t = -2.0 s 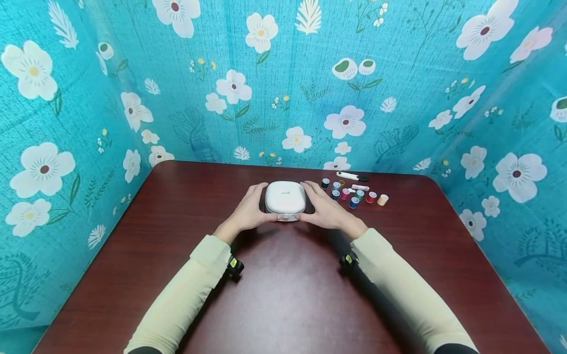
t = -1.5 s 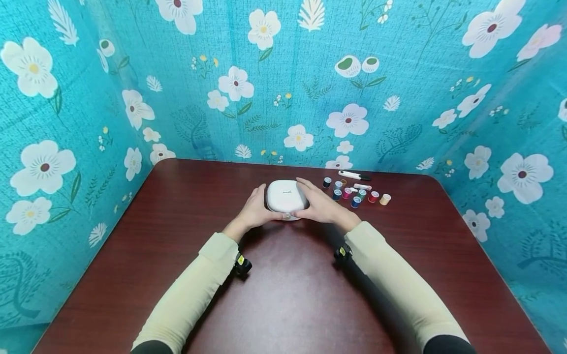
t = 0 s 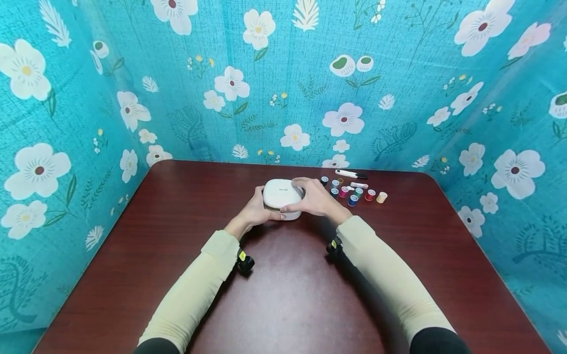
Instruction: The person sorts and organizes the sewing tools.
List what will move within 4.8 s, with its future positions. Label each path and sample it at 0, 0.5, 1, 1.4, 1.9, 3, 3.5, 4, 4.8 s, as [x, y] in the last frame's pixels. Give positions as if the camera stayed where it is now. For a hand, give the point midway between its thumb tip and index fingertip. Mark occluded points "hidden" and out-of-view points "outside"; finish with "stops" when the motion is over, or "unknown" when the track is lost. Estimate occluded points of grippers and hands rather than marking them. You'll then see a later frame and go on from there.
right hand: [292, 195] [292, 191] [294, 183] [299, 179] [305, 168] [307, 171] [308, 173] [307, 173] [291, 193]

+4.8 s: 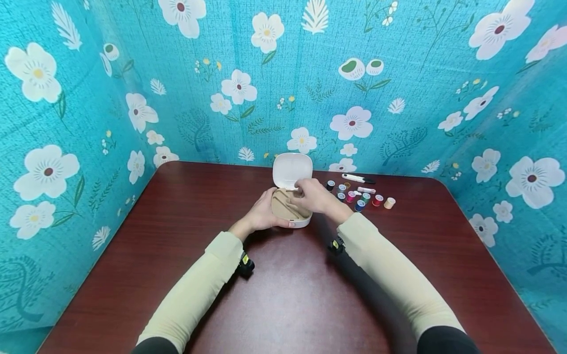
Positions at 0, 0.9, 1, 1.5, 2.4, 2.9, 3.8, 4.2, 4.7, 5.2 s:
tan divider tray: [289, 206] [286, 204] [287, 204] [287, 204] [293, 200] [305, 200] [315, 203] [318, 207] [322, 212] [326, 218]
right hand: [297, 197] [293, 206] [292, 206] [293, 204] [302, 199] [313, 198] [323, 202] [325, 206] [330, 212] [333, 218]

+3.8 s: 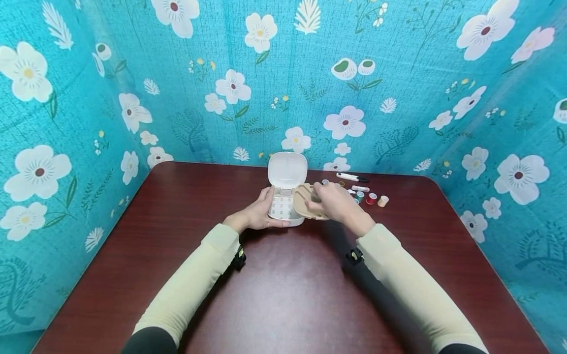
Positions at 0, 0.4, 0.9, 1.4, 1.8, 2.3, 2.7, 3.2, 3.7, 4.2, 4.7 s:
tan divider tray: [309, 202] [312, 205] [317, 210] [320, 216] [323, 223] [323, 232] [316, 241] [305, 247] [297, 252] stops
right hand: [317, 200] [320, 204] [324, 210] [328, 217] [330, 222] [329, 232] [321, 238] [309, 246] [300, 249] [299, 252] [304, 249]

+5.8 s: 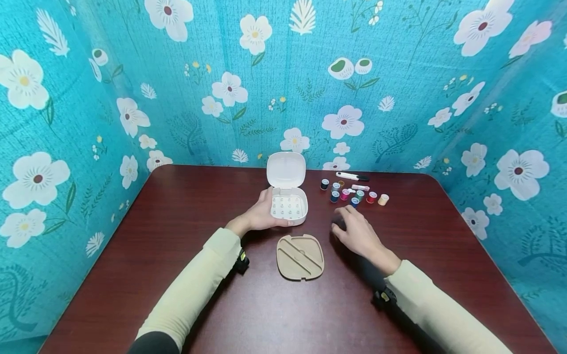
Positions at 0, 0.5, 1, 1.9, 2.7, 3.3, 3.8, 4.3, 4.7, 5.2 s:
blue thread spool: [354, 203] [354, 203] [354, 203] [353, 202] [349, 204] [340, 204] [332, 202] [327, 200] [322, 199] [312, 196]
right hand: [338, 219] [352, 213] [361, 208] [362, 201] [358, 201] [348, 200] [341, 200] [334, 197] [330, 195] [319, 193]

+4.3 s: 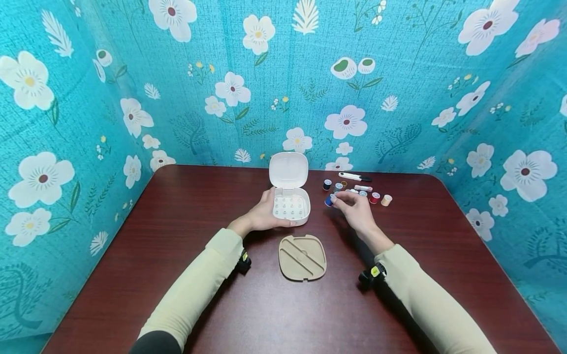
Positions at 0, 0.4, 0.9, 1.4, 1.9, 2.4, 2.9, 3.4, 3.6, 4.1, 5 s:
blue thread spool: [330, 201] [324, 199] [315, 196] [307, 192] [301, 193] [297, 192] [291, 193] [285, 195] [283, 195] [280, 196] [277, 197]
right hand: [337, 197] [332, 195] [322, 193] [313, 190] [307, 190] [302, 189] [296, 191] [290, 192] [287, 193] [286, 194] [281, 195]

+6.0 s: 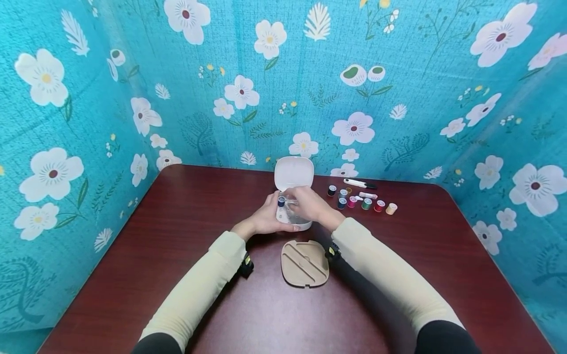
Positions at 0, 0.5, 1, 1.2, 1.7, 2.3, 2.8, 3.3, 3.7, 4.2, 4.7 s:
right hand: [290, 200] [297, 202] [305, 203] [309, 203] [316, 206] [328, 211] [339, 213] [347, 211] [347, 207] [345, 202] [342, 202]

